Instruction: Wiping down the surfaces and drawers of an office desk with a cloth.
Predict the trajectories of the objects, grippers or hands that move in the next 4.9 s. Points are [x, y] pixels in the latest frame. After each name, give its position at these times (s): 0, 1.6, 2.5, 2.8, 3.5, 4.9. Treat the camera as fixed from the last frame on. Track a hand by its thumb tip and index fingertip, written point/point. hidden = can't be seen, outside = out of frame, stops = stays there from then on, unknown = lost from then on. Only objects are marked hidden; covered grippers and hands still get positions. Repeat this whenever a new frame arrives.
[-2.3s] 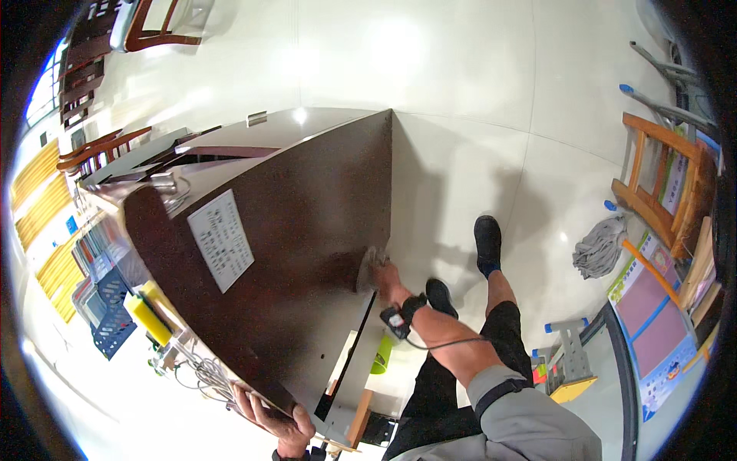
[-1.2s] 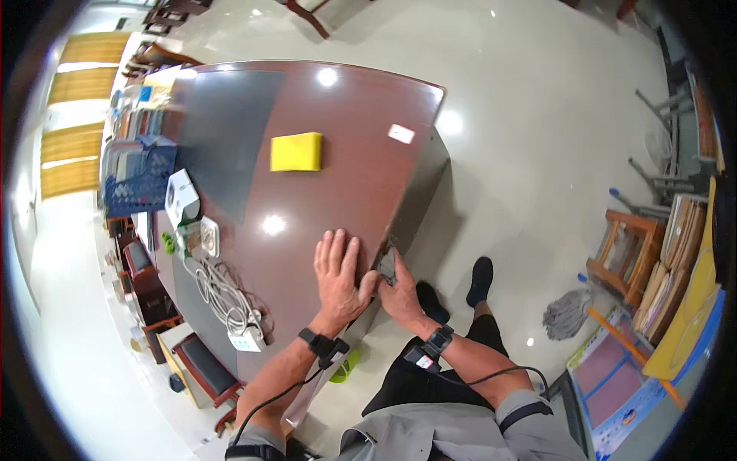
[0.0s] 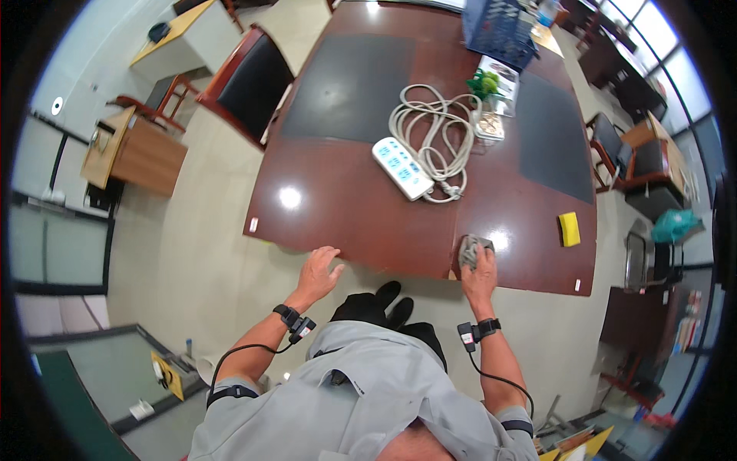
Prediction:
gray cleaning cloth: [473, 249] [293, 169] [328, 235] [302, 223] [313, 198] [410, 209]
left hand: [342, 264]/[338, 249] [250, 275]/[250, 267] [263, 237]/[264, 232] [271, 231]/[267, 236] [263, 212]/[267, 200] [268, 224]/[275, 189]
right hand: [470, 262]/[481, 241] [296, 184]/[293, 161] [330, 257]/[327, 229] [300, 243]/[300, 217] [307, 216]/[314, 192] [403, 218]/[422, 206]

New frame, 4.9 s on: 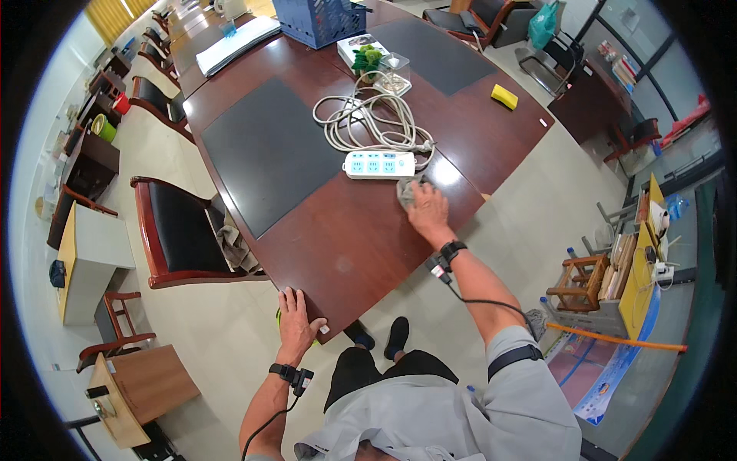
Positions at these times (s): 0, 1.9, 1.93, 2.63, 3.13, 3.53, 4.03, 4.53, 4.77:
gray cleaning cloth: [409, 191] [348, 276] [341, 284] [471, 197] [388, 275] [327, 318] [365, 284] [381, 283] [357, 291]
left hand: [322, 319]/[298, 289] [285, 296]/[278, 277] [289, 294]/[283, 275] [345, 302]/[335, 261] [350, 303]/[345, 252] [353, 297]/[349, 249] [367, 295]/[366, 255] [370, 297]/[369, 257] [364, 295]/[362, 254]
right hand: [412, 202]/[414, 180] [357, 292]/[349, 273] [352, 298]/[343, 280] [466, 206]/[478, 191] [378, 281]/[399, 268] [323, 323]/[341, 310] [352, 298]/[375, 283] [376, 279]/[385, 275] [354, 293]/[365, 285]

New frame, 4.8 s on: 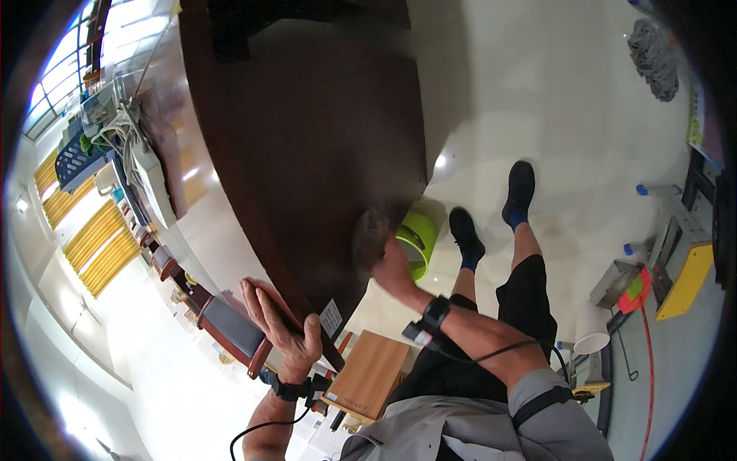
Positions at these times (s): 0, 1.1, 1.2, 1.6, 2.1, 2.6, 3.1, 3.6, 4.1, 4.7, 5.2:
gray cleaning cloth: [370, 239] [400, 140] [414, 185] [327, 134] [402, 201] [333, 190] [357, 280] [403, 214] [359, 157] [412, 158] [383, 160]
left hand: [317, 312]/[257, 283] [320, 335]/[263, 306] [316, 339]/[259, 311] [320, 326]/[265, 296] [313, 338]/[256, 308] [310, 319]/[252, 288] unknown
right hand: [368, 246]/[377, 217] [397, 137]/[407, 123] [398, 185]/[406, 172] [334, 158]/[346, 110] [394, 202]/[411, 184] [342, 222]/[349, 177] [361, 294]/[373, 258] [402, 207]/[402, 203] [365, 183]/[375, 145] [408, 148]/[410, 145] [383, 179]/[394, 146]

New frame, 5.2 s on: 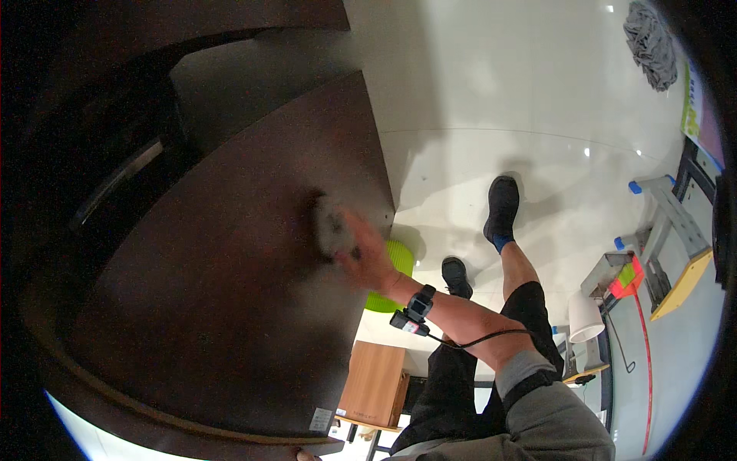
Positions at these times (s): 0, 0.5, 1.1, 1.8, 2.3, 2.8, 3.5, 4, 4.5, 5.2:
gray cleaning cloth: [333, 227] [407, 157] [222, 226] [403, 221] [284, 225] [378, 383] [277, 434] [263, 401] [276, 391] [276, 383]
white power strip with coiled cord: [88, 401] [88, 401] [88, 401] [88, 401] [88, 401] [88, 401] [88, 401] [88, 401] [121, 346] [136, 339]
right hand: [338, 249]/[343, 206] [400, 146]/[401, 141] [261, 264]/[234, 204] [395, 207]/[390, 203] [295, 234]/[293, 190] [371, 387]/[358, 363] [301, 445]/[254, 428] [298, 406]/[256, 390] [124, 340]/[87, 316] [140, 318]/[108, 297]

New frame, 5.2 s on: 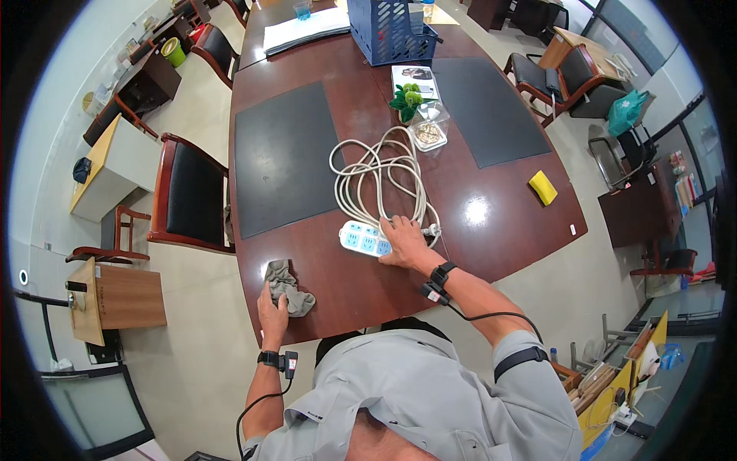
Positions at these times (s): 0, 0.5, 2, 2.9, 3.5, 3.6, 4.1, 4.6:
gray cleaning cloth: [288, 289] [288, 291] [290, 276] stops
white power strip with coiled cord: [371, 241] [423, 276] [505, 250] stops
white printed cardboard box: [415, 83] [415, 83] [415, 83] [406, 83] [398, 79] stops
left hand: [283, 294]/[266, 279] [283, 295]/[265, 280] [323, 257]/[303, 223] [327, 264]/[303, 226] [326, 264]/[303, 224] stops
right hand: [385, 255]/[385, 216] [444, 280]/[427, 246] [453, 110]/[462, 108] [428, 96]/[429, 97] [436, 91]/[443, 83] [447, 91]/[453, 85] [429, 163]/[436, 161] [426, 151]/[432, 153]

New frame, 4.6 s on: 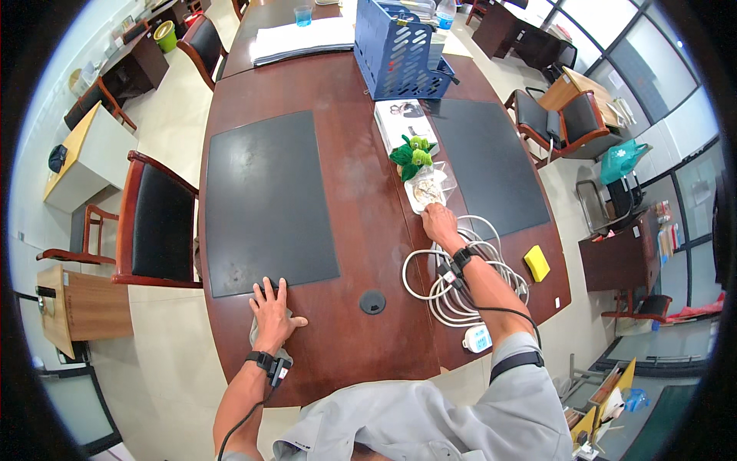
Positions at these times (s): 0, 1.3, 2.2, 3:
gray cleaning cloth: [265, 337] [282, 330] [316, 344] [403, 338]
left hand: [304, 321]/[280, 278] [296, 366]/[275, 332] [290, 361]/[282, 336] [230, 341]/[217, 321]
right hand: [422, 210]/[427, 211] [292, 369]/[295, 333] [304, 377]/[306, 346] [357, 360]/[389, 331]

